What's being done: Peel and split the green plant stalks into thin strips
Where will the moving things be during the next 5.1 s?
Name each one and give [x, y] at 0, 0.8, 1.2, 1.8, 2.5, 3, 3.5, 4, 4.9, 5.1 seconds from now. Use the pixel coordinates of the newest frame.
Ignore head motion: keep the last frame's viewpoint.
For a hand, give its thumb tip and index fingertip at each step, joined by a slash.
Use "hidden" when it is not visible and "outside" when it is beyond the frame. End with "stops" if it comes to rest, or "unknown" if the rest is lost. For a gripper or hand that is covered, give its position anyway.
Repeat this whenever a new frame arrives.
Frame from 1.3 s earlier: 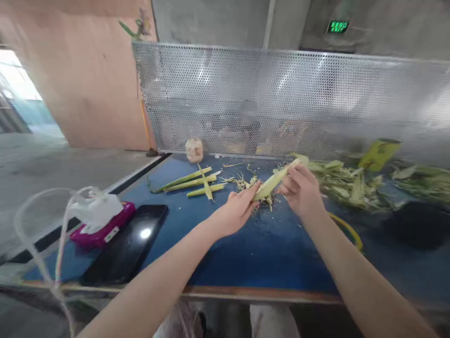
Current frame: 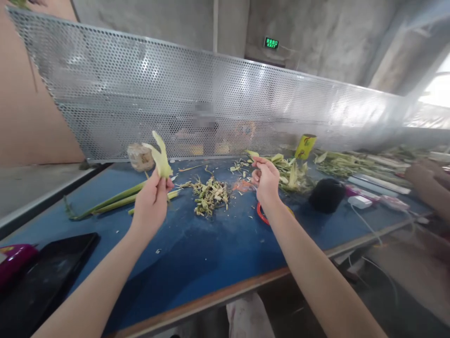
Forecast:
pale green husk leaf: [162, 162] [195, 174] [200, 187] [196, 194] hidden hidden hidden hidden hidden hidden
left hand: [166, 179]/[172, 184] [187, 192]/[193, 177] [188, 201]/[195, 189] [183, 206]/[187, 192] [198, 208]/[205, 192] [197, 207]/[204, 194] [200, 209]/[207, 197] stops
right hand: [260, 165]/[257, 160] [290, 209]/[280, 208] [303, 208]/[297, 208] [324, 175]/[321, 172] [290, 233]/[292, 234] [293, 202]/[286, 199] [287, 194]/[279, 192] [271, 194]/[264, 190] [273, 196]/[271, 195] [271, 195]/[271, 196]

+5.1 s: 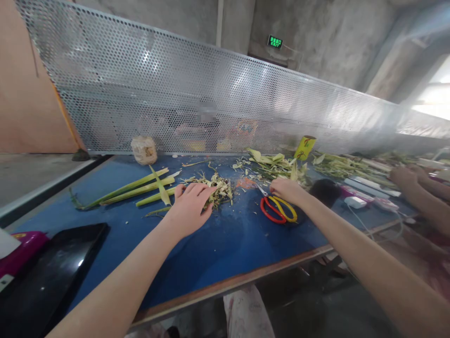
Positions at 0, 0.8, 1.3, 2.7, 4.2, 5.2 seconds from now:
red and yellow scissors: [273, 204] [273, 204] [273, 204] [263, 204] stops
right hand: [273, 192]/[273, 193] [277, 192]/[277, 194] [274, 194]/[274, 197] [284, 197]/[293, 204] [291, 200]/[284, 193] [296, 188]/[290, 180]

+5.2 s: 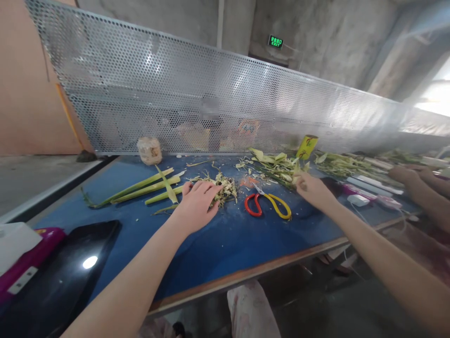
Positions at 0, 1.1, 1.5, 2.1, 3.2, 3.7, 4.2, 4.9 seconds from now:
left hand: [217, 199]/[222, 189] [221, 206]/[226, 196] [223, 208]/[228, 199] [223, 207]/[229, 199] [231, 213]/[233, 189] unknown
right hand: [298, 186]/[293, 178] [278, 182]/[268, 180] [288, 211]/[279, 205] [295, 214]/[292, 207] [245, 188]/[240, 180] [200, 206]/[186, 194] unknown

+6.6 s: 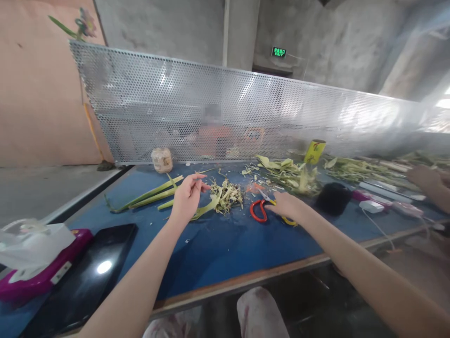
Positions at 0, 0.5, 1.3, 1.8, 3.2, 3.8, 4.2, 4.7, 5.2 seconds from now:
red and yellow scissors: [267, 205] [267, 207] [278, 203] [265, 191] [239, 198] [239, 198] [236, 194] [237, 203] [238, 203]
left hand: [202, 182]/[205, 178] [201, 182]/[204, 179] [205, 184]/[205, 179] [206, 184]/[204, 179] [193, 177]/[200, 171] [195, 176]/[200, 166] [200, 178]/[199, 165] [195, 176]/[198, 166] [197, 177]/[200, 167]
right hand: [265, 204]/[272, 198] [270, 215]/[274, 204] [291, 209]/[289, 206] [287, 193]/[279, 204] [256, 181]/[232, 221] [252, 182]/[229, 222] [250, 180]/[226, 214] [249, 184]/[231, 226] [251, 183]/[233, 227]

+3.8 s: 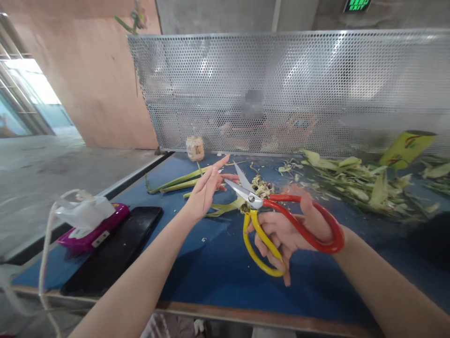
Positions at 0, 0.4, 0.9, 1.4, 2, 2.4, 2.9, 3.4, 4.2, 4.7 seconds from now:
red and yellow scissors: [271, 212] [268, 206] [267, 218] [268, 219] [264, 209] [265, 202] [267, 196] [271, 193] [273, 199] [269, 203]
left hand: [217, 168]/[226, 156] [223, 171]/[225, 154] [217, 168]/[224, 156] [219, 169]/[225, 157] [226, 174]/[230, 159] [217, 168]/[223, 155] [222, 171]/[230, 159] [227, 176]/[235, 162] [231, 179]/[242, 182] [222, 173]/[231, 176]
right hand: [296, 186]/[253, 234] [292, 183]/[250, 222] [289, 187]/[256, 240] [292, 187]/[258, 244] [287, 182]/[247, 222] [293, 180]/[248, 214] [300, 178]/[251, 208] [307, 178]/[256, 198] [330, 188]/[257, 214] [326, 192]/[248, 220]

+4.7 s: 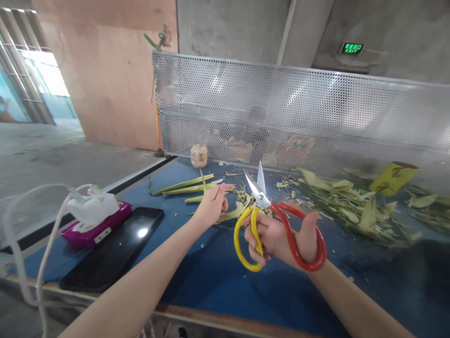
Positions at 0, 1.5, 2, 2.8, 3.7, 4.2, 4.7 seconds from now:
red and yellow scissors: [271, 214] [262, 220] [279, 228] [265, 242] [266, 226] stops
thin plant strip: [219, 188] hidden hidden [198, 182] [217, 181] hidden hidden
left hand: [227, 182]/[234, 187] [227, 195]/[234, 194] [229, 204]/[238, 197] [200, 168]/[217, 167] [213, 172]/[220, 164] [215, 174]/[223, 164] [229, 180]/[226, 168]
right hand: [321, 209]/[251, 229] [319, 221]/[249, 240] [339, 231]/[267, 241] [284, 210]/[252, 264] [291, 206]/[248, 235] [295, 209]/[247, 241] [294, 210]/[250, 246]

